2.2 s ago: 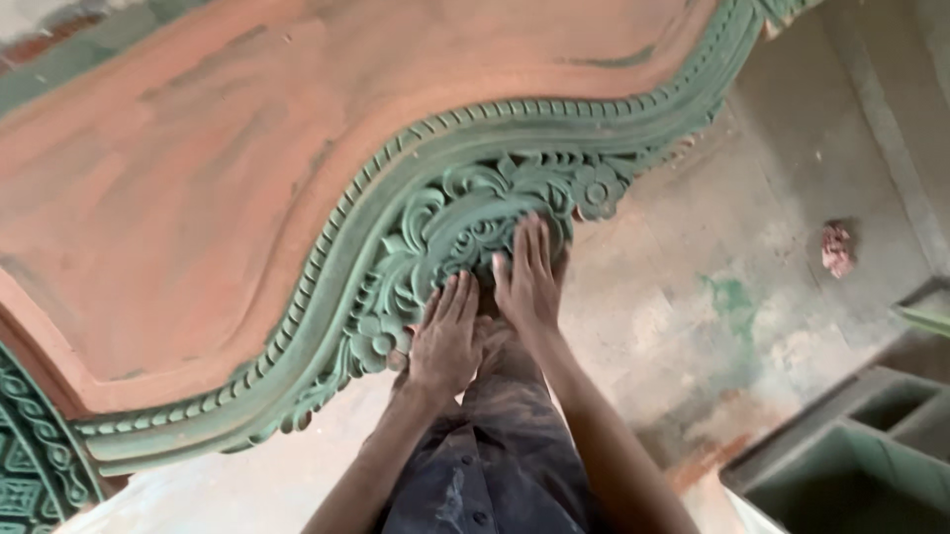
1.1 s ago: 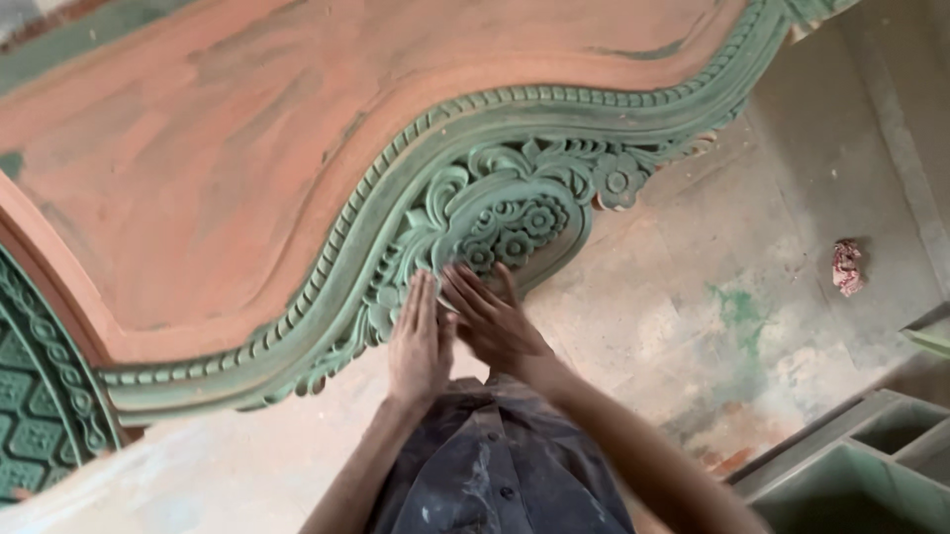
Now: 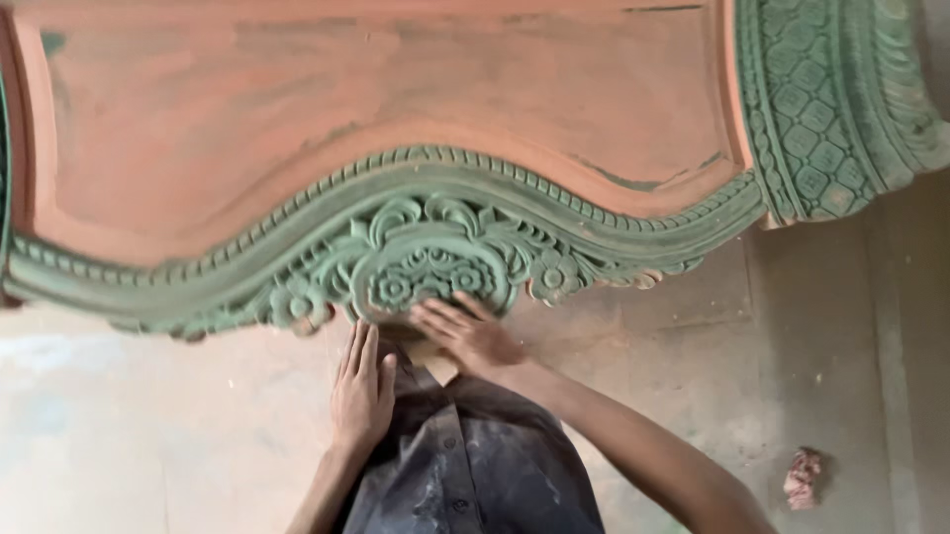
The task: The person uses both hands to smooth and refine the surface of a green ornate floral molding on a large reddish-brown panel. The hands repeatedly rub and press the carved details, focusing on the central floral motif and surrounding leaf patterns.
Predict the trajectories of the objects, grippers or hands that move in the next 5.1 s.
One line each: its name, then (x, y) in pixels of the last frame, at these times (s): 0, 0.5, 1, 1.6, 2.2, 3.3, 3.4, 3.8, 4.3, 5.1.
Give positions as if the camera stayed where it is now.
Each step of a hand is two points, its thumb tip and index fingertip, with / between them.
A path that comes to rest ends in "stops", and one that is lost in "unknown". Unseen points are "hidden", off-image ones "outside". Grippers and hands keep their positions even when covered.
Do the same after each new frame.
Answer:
small folded gray-green sandpaper piece: hidden (497, 324) (520, 274) (522, 276) (507, 253) (522, 267) (521, 285) (508, 295) (523, 283) (498, 295)
left hand: (395, 360)/(372, 326) (481, 336)/(478, 327) (461, 294)/(466, 284) (480, 310)/(492, 265) (476, 303)/(483, 258) (470, 295)/(474, 250) (462, 297)/(465, 250) (457, 298)/(448, 259) (459, 306)/(451, 264) (435, 321)/(458, 265)
right hand: (444, 338)/(416, 319) (505, 325)/(511, 321) (511, 275)/(530, 288) (513, 274)/(524, 281) (503, 253)/(511, 254) (510, 264)/(526, 272) (510, 286)/(524, 288) (498, 298)/(506, 298) (511, 282)/(518, 290) (488, 286)/(493, 303)

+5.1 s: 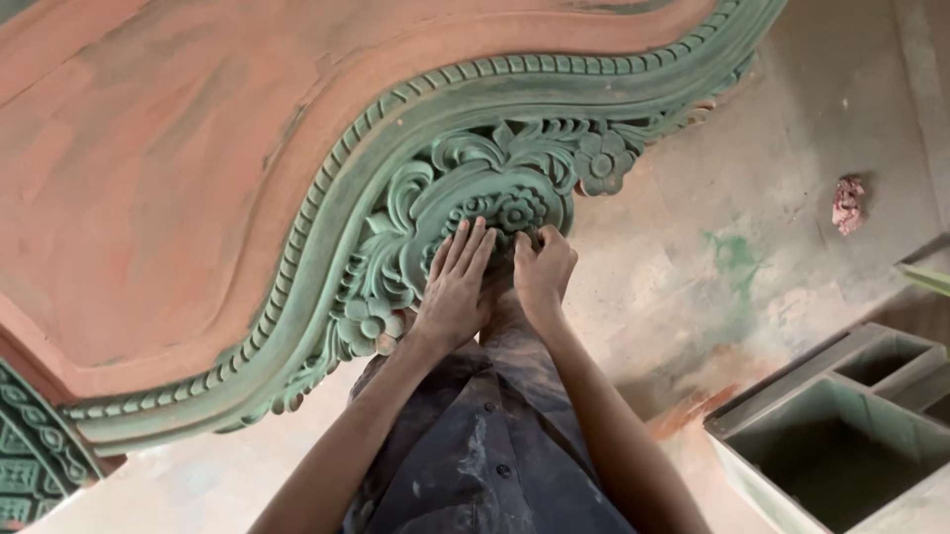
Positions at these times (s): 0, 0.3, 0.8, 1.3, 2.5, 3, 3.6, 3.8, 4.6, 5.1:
small folded gray-green sandpaper piece: (536, 240) (534, 239) (537, 239) (515, 248) (519, 217) (507, 208) (513, 209) (485, 205) (460, 205) (455, 235)
left hand: (482, 292)/(485, 229) (489, 282)/(488, 223) (487, 291)/(477, 231) (480, 295)/(476, 232) (496, 300)/(477, 234) (500, 295)/(475, 230) (487, 272)/(446, 234) (479, 269)/(439, 238) (469, 265)/(443, 250) (459, 233)/(449, 241)
right hand: (523, 235)/(533, 249) (527, 229)/(537, 239) (523, 231)/(536, 244) (504, 238)/(512, 261) (512, 218)/(526, 225) (502, 212)/(518, 211) (500, 217)/(521, 215) (474, 210)/(495, 208) (453, 208)/(468, 202) (506, 220)/(514, 229)

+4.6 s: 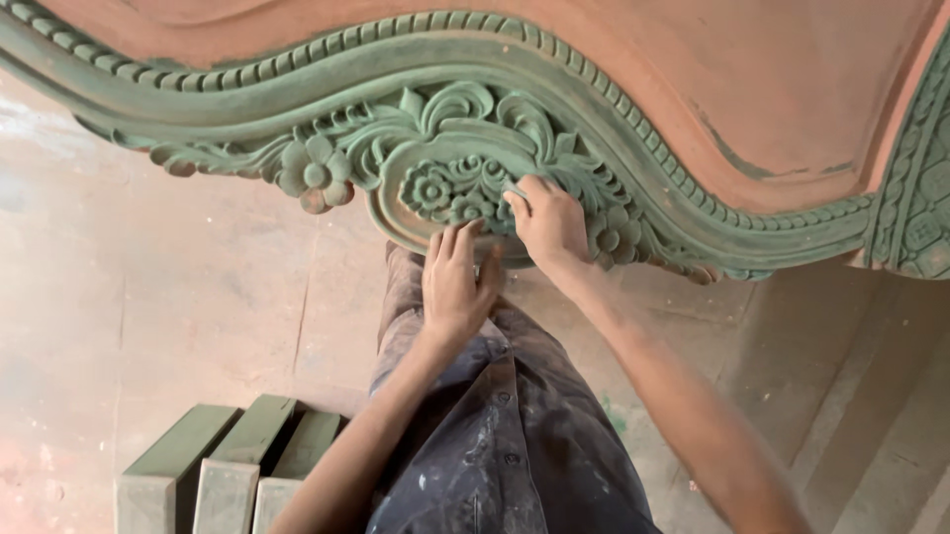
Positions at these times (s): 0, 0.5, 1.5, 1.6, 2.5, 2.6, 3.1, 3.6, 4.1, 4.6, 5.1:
small folded gray-green sandpaper piece: (515, 193) (491, 215) hidden hidden (494, 202) (500, 209) (509, 202) (504, 218) (499, 236) (494, 254) (449, 213)
left hand: (494, 249)/(477, 221) (496, 215)/(481, 216) (498, 213)/(499, 197) (488, 226)/(496, 206) (507, 205)/(491, 209) (513, 211)/(496, 219) (510, 207)/(497, 213) (508, 198)/(499, 196) (502, 200)/(498, 189) (496, 258)/(485, 266) (462, 211)/(444, 216)
right hand: (508, 191)/(523, 195) (543, 232)/(543, 245) (571, 225)/(573, 229) (571, 221)/(575, 226) (576, 225)/(577, 228) (575, 227)/(577, 228) (592, 235)/(590, 237) (595, 259)/(595, 257) (588, 253)/(587, 252) (505, 255)/(509, 251) (515, 240)/(516, 242)

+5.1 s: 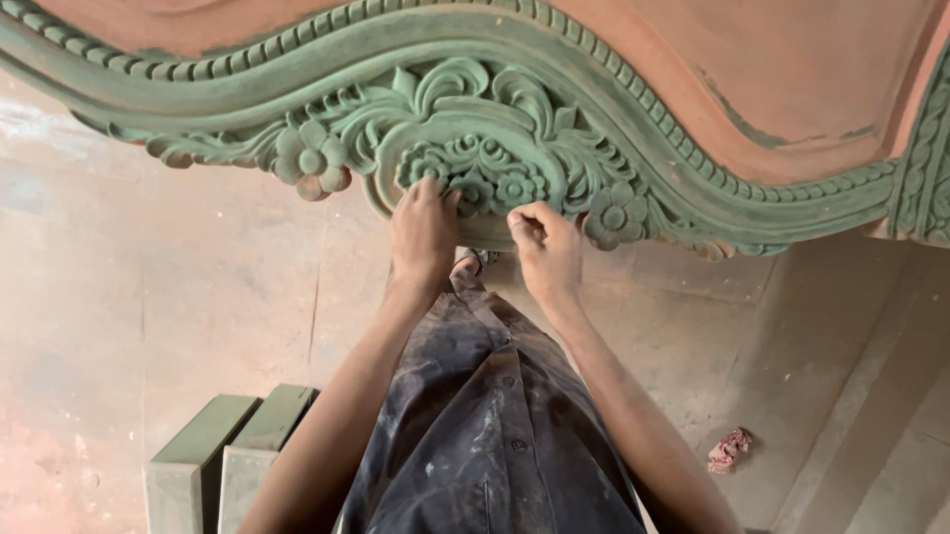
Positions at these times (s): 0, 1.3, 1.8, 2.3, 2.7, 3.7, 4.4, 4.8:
small folded gray-green sandpaper piece: (444, 191) (447, 182) (473, 218) (491, 218) (506, 188) (523, 182) (483, 188) (501, 199)
left hand: (458, 189)/(439, 195) (465, 182)/(445, 194) (484, 219)/(472, 238) (463, 225)/(482, 227) (457, 210)/(460, 233) (479, 235)/(465, 201) (472, 252)/(449, 213) (468, 251)/(448, 219)
right hand: (513, 218)/(515, 221) (530, 214)/(529, 217) (525, 223)/(526, 224) (501, 243)/(485, 209) (511, 215)/(486, 189) (537, 195)/(500, 182) (502, 200)/(467, 202) (514, 214)/(480, 210)

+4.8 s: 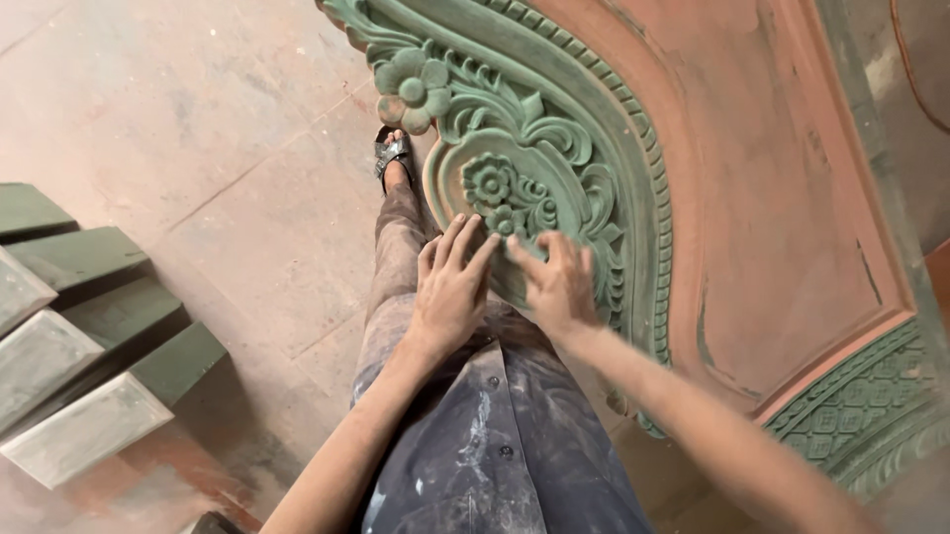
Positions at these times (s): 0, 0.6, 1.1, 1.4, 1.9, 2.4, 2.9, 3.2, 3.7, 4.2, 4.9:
small folded gray-green sandpaper piece: (531, 248) (537, 212) (510, 238) (532, 219) (531, 214) (522, 216) (536, 218) (534, 244) (495, 198) (480, 190) (458, 179)
left hand: (485, 268)/(493, 232) (484, 260)/(485, 236) (483, 265)/(484, 235) (483, 274)/(490, 235) (488, 271)/(492, 237) (492, 269)/(496, 232) (490, 263)/(493, 227) (497, 248)/(486, 235) (504, 199)/(485, 199) (474, 208)/(463, 201) (473, 179)/(451, 187)
right hand: (530, 266)/(509, 243) (517, 228)/(511, 207) (506, 246)/(495, 233) (530, 233)/(513, 218) (521, 220)/(538, 220) (516, 219)/(528, 220) (522, 211)/(539, 218) (520, 241)/(532, 251) (527, 250)/(525, 249) (546, 247)/(542, 245) (534, 233)/(527, 231)

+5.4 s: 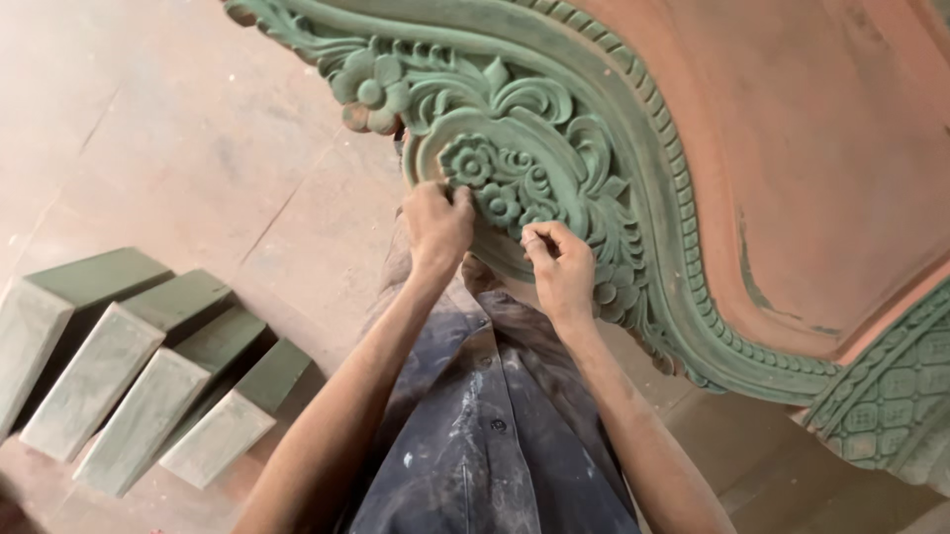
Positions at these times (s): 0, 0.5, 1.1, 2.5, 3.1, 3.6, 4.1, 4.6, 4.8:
small folded gray-green sandpaper piece: (450, 191) (454, 193) (415, 162) (428, 167) hidden hidden (417, 142) (404, 140) (394, 148)
left hand: (457, 185)/(451, 199) (467, 192)/(456, 200) (424, 158)/(407, 149) (437, 161)/(423, 163) (450, 144)/(446, 136) (425, 142)/(438, 133) (405, 141)/(409, 129) (397, 156)/(386, 147) (397, 165)/(376, 154)
right hand: (528, 236)/(524, 235) (527, 222)/(524, 223) (518, 225)/(516, 226) (499, 185)/(524, 159) (493, 175)/(523, 154) (465, 172)/(493, 155) (455, 178)/(483, 159) (456, 171)/(483, 154) (459, 171)/(487, 155)

